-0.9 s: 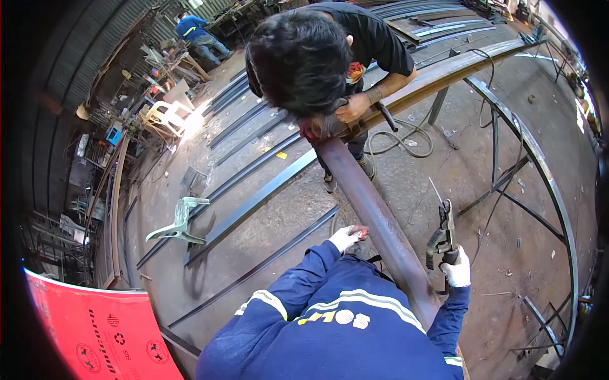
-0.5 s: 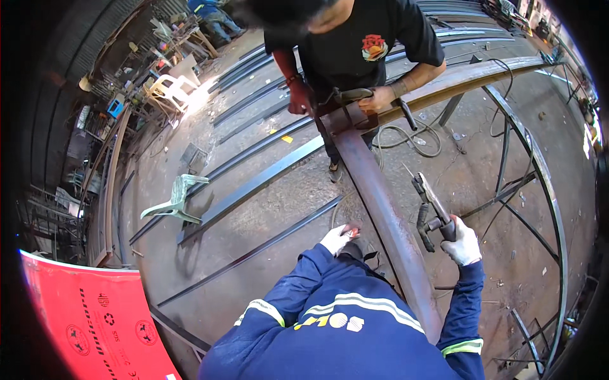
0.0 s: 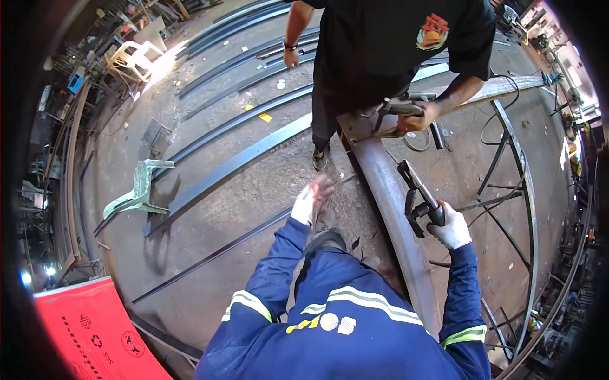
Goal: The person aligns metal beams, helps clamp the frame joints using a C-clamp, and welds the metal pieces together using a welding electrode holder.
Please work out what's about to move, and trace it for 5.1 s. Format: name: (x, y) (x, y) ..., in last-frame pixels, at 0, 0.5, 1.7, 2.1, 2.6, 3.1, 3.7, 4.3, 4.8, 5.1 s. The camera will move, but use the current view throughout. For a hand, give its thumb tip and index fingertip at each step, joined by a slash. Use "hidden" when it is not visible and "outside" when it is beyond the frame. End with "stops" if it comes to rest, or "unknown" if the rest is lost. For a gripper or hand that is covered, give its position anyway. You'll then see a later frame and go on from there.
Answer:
black welding electrode holder: (422, 195) (401, 170) (403, 172) (403, 173) (403, 173) (396, 171) (398, 170) stops
left hand: (313, 183)/(324, 178) (279, 128)/(313, 115) unknown
right hand: (432, 226)/(436, 206) (414, 199)/(418, 182) (410, 196)/(414, 179) stops

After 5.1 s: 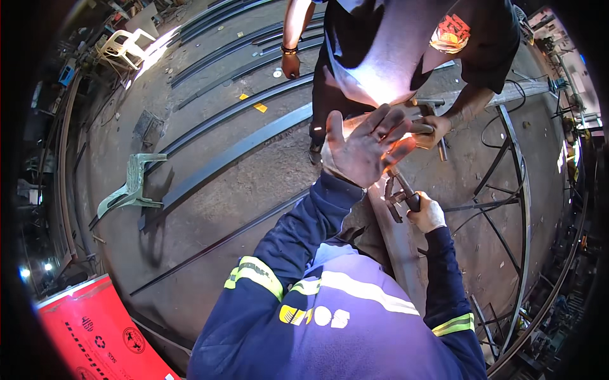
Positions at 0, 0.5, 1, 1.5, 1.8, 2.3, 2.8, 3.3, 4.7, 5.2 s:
black welding electrode holder: (403, 188) (407, 193) (406, 218) (443, 266) (448, 274) (434, 269) (444, 279) (439, 310) (497, 144) (404, 76)
left hand: (331, 113)/(390, 105) (352, 118)/(406, 119) (271, 136)/(324, 116) (282, 242)/(277, 249) (291, 218)/(285, 218) (281, 290)/(283, 295) (275, 291)/(270, 290) (246, 247)/(247, 249) (248, 216)/(246, 215) (270, 150)/(269, 150)
right hand: (410, 213)/(415, 199) (411, 213)/(415, 199) (418, 243)/(420, 228) (443, 289)/(448, 278) (453, 289)/(456, 280) (442, 284)/(445, 274) (448, 292)/(454, 281) (437, 316)/(448, 309) (484, 175)/(496, 156) (403, 96)/(416, 92)

